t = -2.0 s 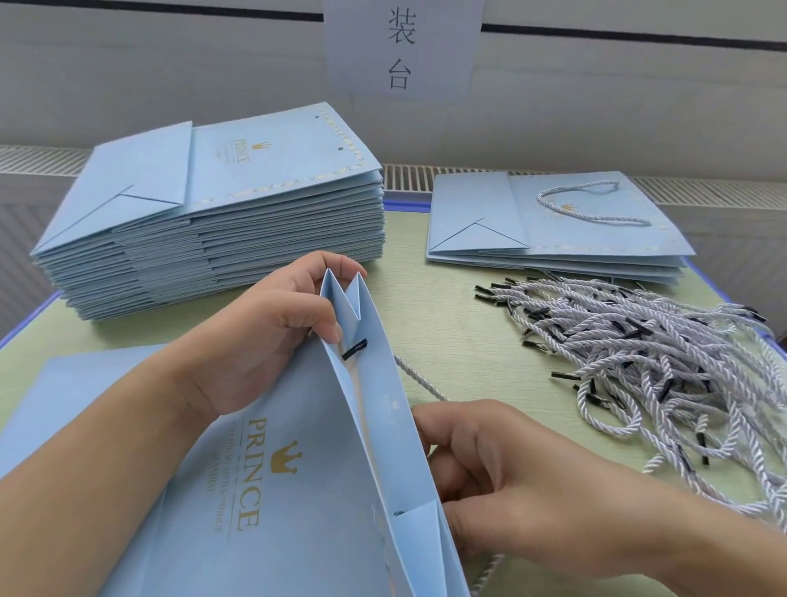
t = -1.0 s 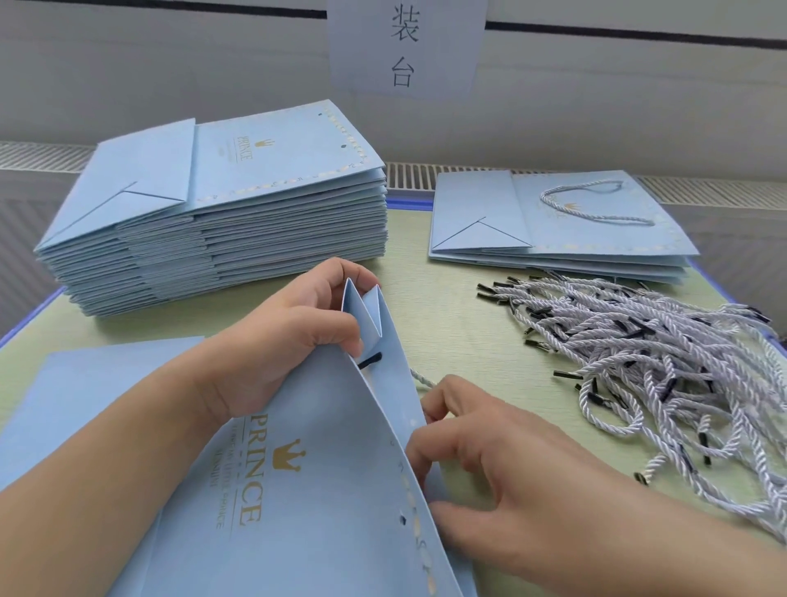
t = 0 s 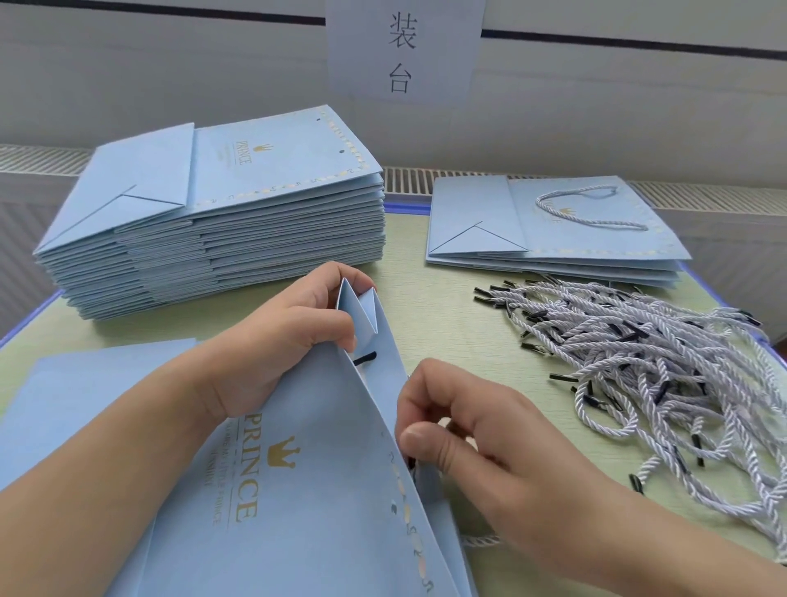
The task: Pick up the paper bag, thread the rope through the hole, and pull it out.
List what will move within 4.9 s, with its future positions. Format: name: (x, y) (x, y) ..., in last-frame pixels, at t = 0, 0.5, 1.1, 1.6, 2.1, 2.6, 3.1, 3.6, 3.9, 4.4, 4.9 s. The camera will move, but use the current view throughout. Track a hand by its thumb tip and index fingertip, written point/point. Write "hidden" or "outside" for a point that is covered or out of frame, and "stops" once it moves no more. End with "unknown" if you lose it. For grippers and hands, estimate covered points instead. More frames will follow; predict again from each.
light blue paper bag: (228, 474) (226, 477) (225, 478) (185, 442) (455, 224) (282, 532) (293, 471) (279, 478) (283, 464) (276, 469) (277, 474)
white twisted rope with black tips: (480, 540) (498, 397) (523, 354) (483, 407) (414, 444) (339, 485) (331, 451) (327, 488) (316, 499) (313, 505) (311, 510)
left hand: (351, 348)/(383, 301) (340, 348)/(375, 288) (369, 347)/(386, 308) (431, 201)/(414, 164) unknown
right hand: (393, 424)/(403, 441) (450, 360)/(415, 316) (473, 301)/(473, 310) (395, 312)/(369, 304) outside/(531, 28) (410, 346)/(391, 315) (510, 367)/(466, 348) (533, 307)/(544, 323) (487, 297)/(506, 299) (439, 350)/(438, 354) (418, 357)/(421, 362)

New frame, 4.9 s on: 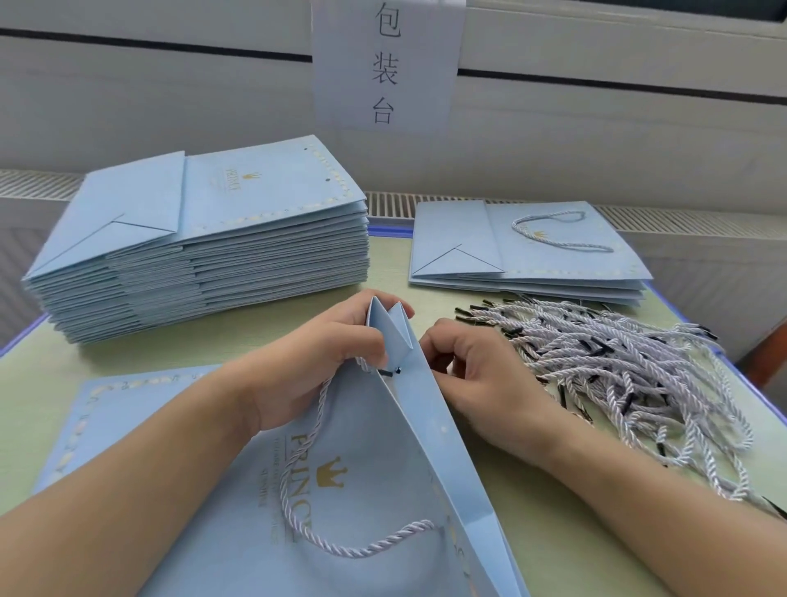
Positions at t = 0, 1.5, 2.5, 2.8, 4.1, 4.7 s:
white twisted rope with black tips: (298, 527) (291, 521) stops
white twisted rope with black tips: hidden (575, 434) (405, 378) hidden (453, 409) (554, 418)
left hand: (387, 377)/(421, 326) (371, 358)/(410, 317) (367, 360)/(407, 321) (357, 357)/(398, 315) (367, 363)/(398, 315) (371, 361)/(404, 320)
right hand: (401, 375)/(404, 380) (392, 374)/(390, 378) (424, 343)/(419, 357) (405, 390)/(384, 378) (397, 369)/(404, 347) (395, 363)/(392, 365)

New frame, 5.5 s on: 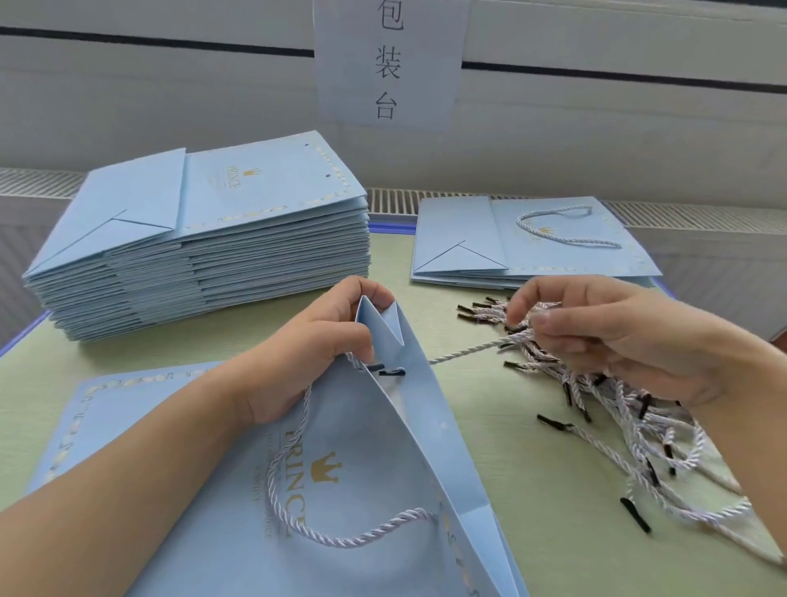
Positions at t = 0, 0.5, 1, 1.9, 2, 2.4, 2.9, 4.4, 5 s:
white twisted rope with black tips: (523, 336) (603, 261) (527, 303) (491, 368) (492, 369) (491, 384) (486, 378) (511, 392) (522, 394)
left hand: (366, 359)/(399, 314) (372, 363)/(406, 322) (364, 362)/(400, 313) (364, 342)/(402, 303) (363, 342)/(400, 303) (364, 336)/(401, 298) (358, 336)/(398, 295) (377, 362)/(405, 310) (375, 361)/(405, 309)
right hand: (526, 325)/(505, 325) (754, 163)/(739, 161) (632, 268)/(577, 233) (433, 486)/(395, 498) (435, 481)/(420, 494) (418, 495)/(392, 507) (435, 492)/(471, 508) (435, 514)/(388, 432) (420, 491)/(411, 484)

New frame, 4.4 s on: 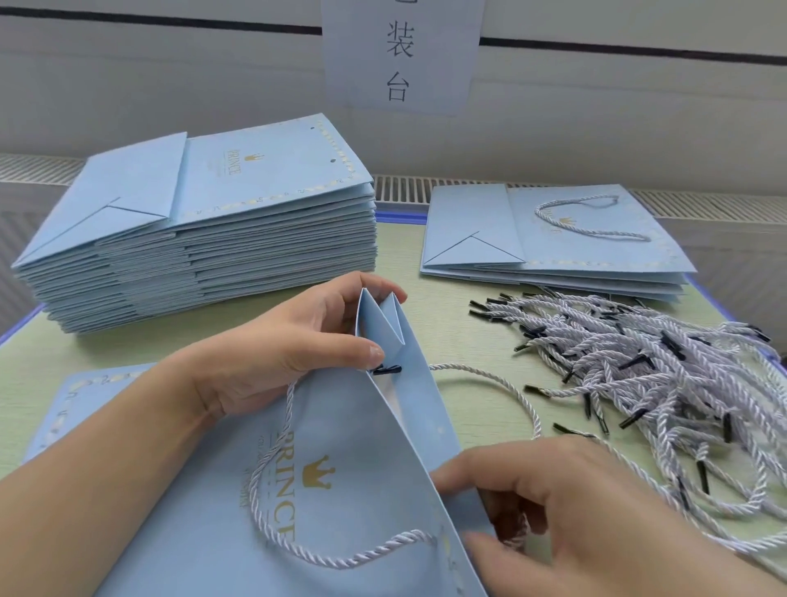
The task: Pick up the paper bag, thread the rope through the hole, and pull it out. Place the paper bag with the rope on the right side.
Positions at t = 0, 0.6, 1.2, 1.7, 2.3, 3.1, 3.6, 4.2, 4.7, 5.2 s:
light blue paper bag: (258, 486) (259, 486) (253, 479) (243, 480) (249, 474) (398, 495) (386, 510) (374, 491) (378, 511) (387, 503)
white twisted rope with black tips: (264, 531) (264, 523) (261, 517) (263, 514) (274, 512) (407, 414) (393, 428) (393, 428) (393, 428) (394, 414)
white twisted rope with black tips: (529, 406) (539, 404) (506, 424) (511, 358) (549, 351) hidden hidden hidden hidden hidden
left hand: (379, 364)/(412, 307) (377, 363)/(412, 306) (371, 350)/(406, 299) (365, 341)/(400, 295) (405, 277)/(385, 308) (273, 288)/(249, 255) (355, 348)/(330, 294) (363, 424)/(345, 354) (380, 467)/(364, 382) (282, 356)/(206, 291)
right hand: (438, 543)/(387, 448) (423, 506)/(414, 498) (479, 366)/(432, 305) (517, 310)/(444, 281) (511, 270)/(506, 280) (484, 315)/(481, 271) (359, 340)/(400, 288) (378, 388)/(414, 322) (405, 453)/(438, 372) (442, 353)/(462, 321)

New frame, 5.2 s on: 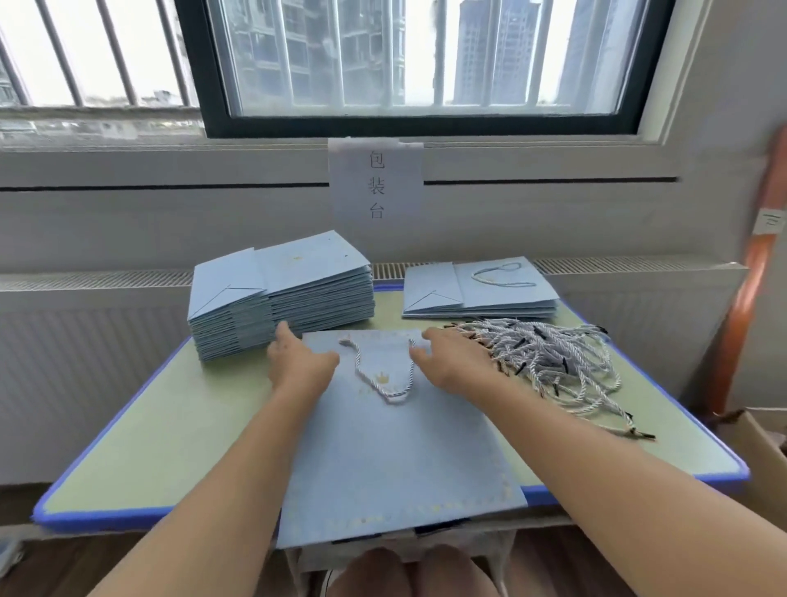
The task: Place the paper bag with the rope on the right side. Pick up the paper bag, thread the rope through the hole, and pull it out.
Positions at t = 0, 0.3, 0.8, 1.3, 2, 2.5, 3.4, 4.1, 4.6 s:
light blue paper bag: (393, 431) (389, 404) (444, 292) (467, 176) (479, 263) (464, 273) (475, 273) stops
light blue paper bag: (275, 270) (275, 270) (275, 270) (275, 270) (275, 270) (275, 270) (332, 335) (339, 427) (308, 424)
white twisted rope with black tips: (393, 398) (400, 378) (464, 275) (494, 189) (481, 266) (480, 278) (474, 275) stops
left hand: (330, 353)/(285, 326) (320, 326)/(334, 303) (318, 240)/(339, 266) (477, 274)/(514, 291) (419, 267)/(405, 261) (411, 270)/(415, 251) (424, 379)/(390, 379) (440, 337)/(406, 331) (413, 348)/(409, 344)
right hand: (415, 345)/(426, 333) (411, 294)/(422, 277) (512, 235)/(520, 240) (533, 228)/(534, 236) (543, 265)/(545, 269) (519, 263)/(521, 254) (419, 305)/(401, 290) (440, 359)/(438, 355) (460, 349)/(458, 351)

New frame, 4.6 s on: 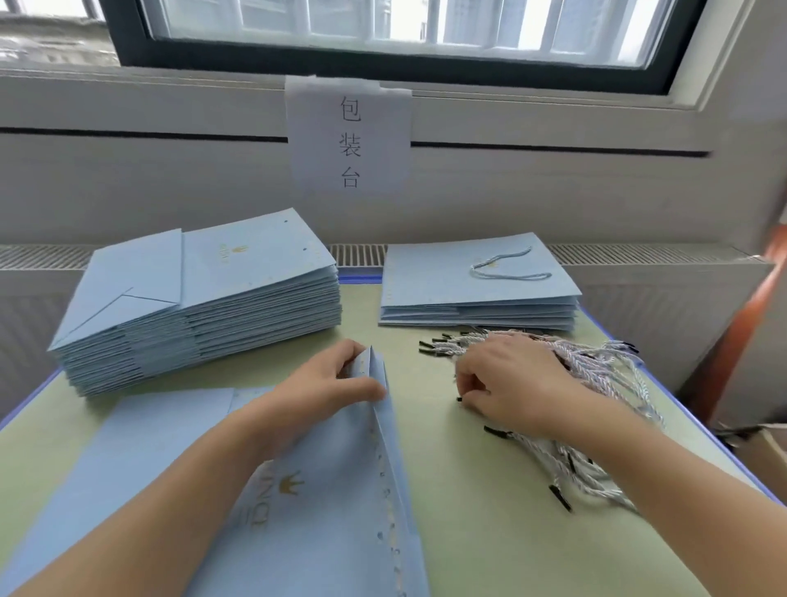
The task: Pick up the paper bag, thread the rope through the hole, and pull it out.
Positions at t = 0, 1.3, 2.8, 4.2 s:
light blue paper bag: (234, 505) (232, 503) (226, 507) (217, 500)
white twisted rope with black tips: hidden (359, 401) (446, 353) (423, 404)
left hand: (392, 397)/(385, 375) (351, 387)/(374, 360) (353, 385)/(375, 363) (327, 370)/(348, 346)
right hand: (456, 382)/(453, 384) (364, 409)/(350, 397) (467, 331)/(462, 328) (368, 483)/(345, 498)

